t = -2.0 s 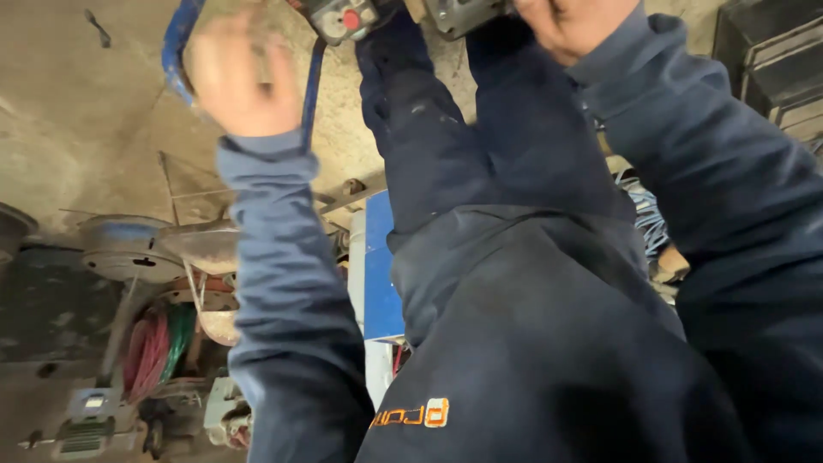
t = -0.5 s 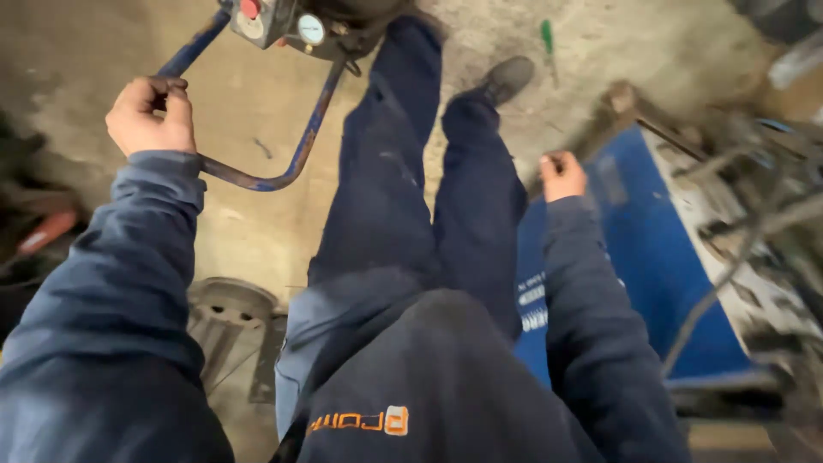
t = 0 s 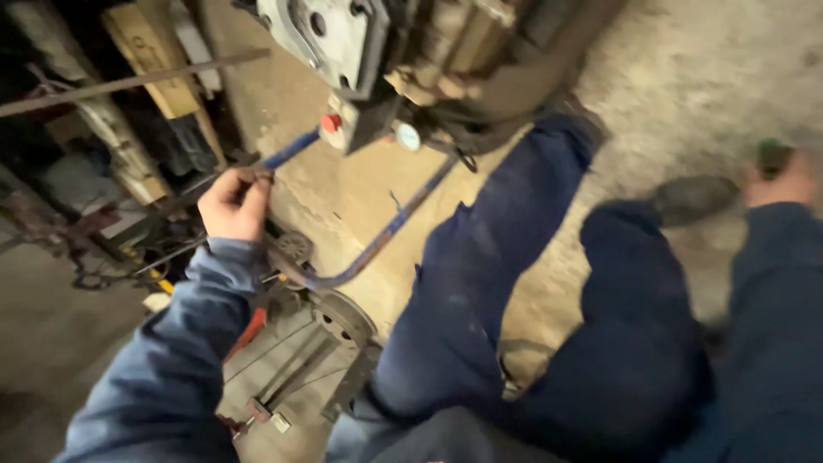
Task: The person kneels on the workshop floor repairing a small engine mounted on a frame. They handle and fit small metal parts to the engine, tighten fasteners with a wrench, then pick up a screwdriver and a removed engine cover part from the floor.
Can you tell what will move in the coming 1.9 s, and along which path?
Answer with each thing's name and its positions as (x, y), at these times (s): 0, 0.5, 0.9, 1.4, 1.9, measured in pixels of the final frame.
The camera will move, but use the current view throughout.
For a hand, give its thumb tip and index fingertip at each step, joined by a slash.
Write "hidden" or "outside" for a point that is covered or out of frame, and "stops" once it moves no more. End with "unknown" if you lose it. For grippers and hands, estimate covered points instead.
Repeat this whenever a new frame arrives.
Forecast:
green-handled screwdriver: (772, 158) (731, 185) (691, 210) (593, 372) (415, 342)
left hand: (261, 171)/(260, 175) (268, 202)/(271, 200) (308, 193)/(308, 189) (419, 188)/(416, 182) (532, 211)/(560, 198)

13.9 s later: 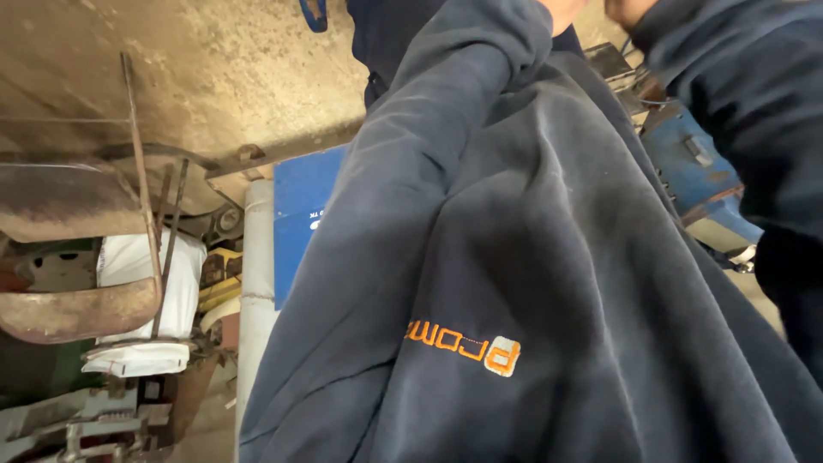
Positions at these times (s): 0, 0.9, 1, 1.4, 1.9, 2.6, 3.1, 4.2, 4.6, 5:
green-handled screwdriver: hidden hidden hidden hidden (584, 145) (585, 144) (617, 122) (712, 37) (716, 30) (760, 5)

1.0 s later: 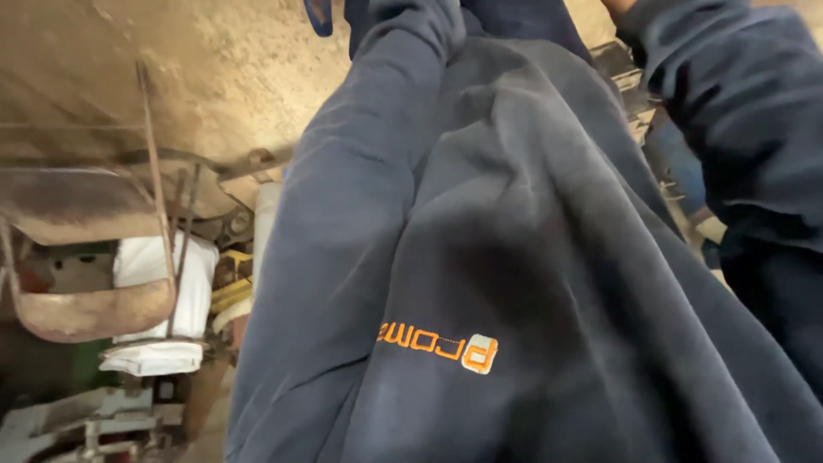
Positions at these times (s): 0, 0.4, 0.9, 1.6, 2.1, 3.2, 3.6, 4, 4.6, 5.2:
green-handled screwdriver: hidden hidden (581, 138) (583, 137) (616, 114) (711, 22) (714, 14) outside outside outside

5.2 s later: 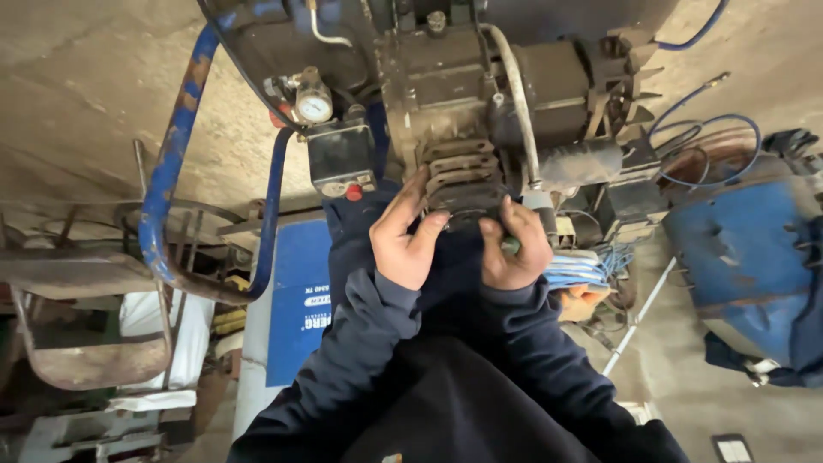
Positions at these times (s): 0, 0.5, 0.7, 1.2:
green-handled screwdriver: (511, 246) (514, 261) (518, 260) (520, 266)
right hand: (486, 218)/(506, 203) (489, 219)/(513, 202) (491, 223)/(516, 204) (491, 230)/(522, 211)

